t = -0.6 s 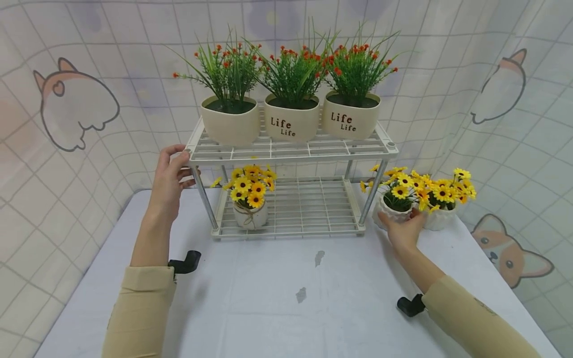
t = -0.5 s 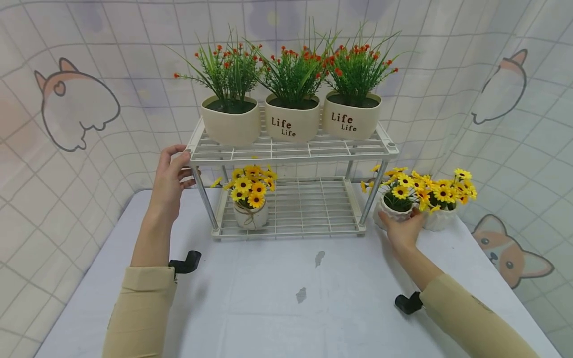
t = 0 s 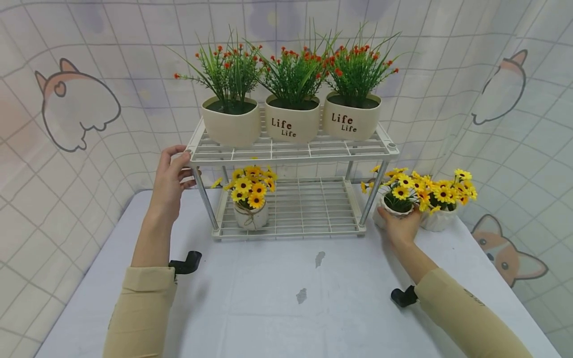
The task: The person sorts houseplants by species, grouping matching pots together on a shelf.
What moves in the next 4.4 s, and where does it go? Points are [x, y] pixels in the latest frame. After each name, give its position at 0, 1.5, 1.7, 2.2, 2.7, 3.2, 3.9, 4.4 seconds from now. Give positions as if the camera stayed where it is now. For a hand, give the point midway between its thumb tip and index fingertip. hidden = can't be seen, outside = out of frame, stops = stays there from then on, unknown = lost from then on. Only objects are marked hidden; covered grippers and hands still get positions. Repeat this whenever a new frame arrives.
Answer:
white ceramic pot of yellow sunflowers: [397, 204] [394, 234] [386, 242] [360, 253] [333, 236] [315, 217] [301, 206] [294, 203]
right hand: [391, 202] [391, 232] [381, 238] [357, 247] [331, 232] [315, 216] [301, 207] [295, 203]

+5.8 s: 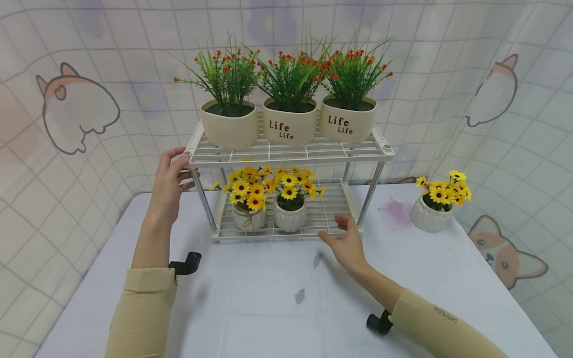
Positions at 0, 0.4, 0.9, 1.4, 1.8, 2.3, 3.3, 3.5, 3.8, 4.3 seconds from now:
white ceramic pot of yellow sunflowers: [436, 204] [436, 204] [436, 204] [436, 204] [436, 203] [436, 204] [428, 219] [422, 224] [402, 234] [373, 233]
right hand: [325, 222] [364, 221] [413, 216] [433, 210] [431, 206] [430, 204] [424, 219] [418, 225] [399, 232] [370, 232]

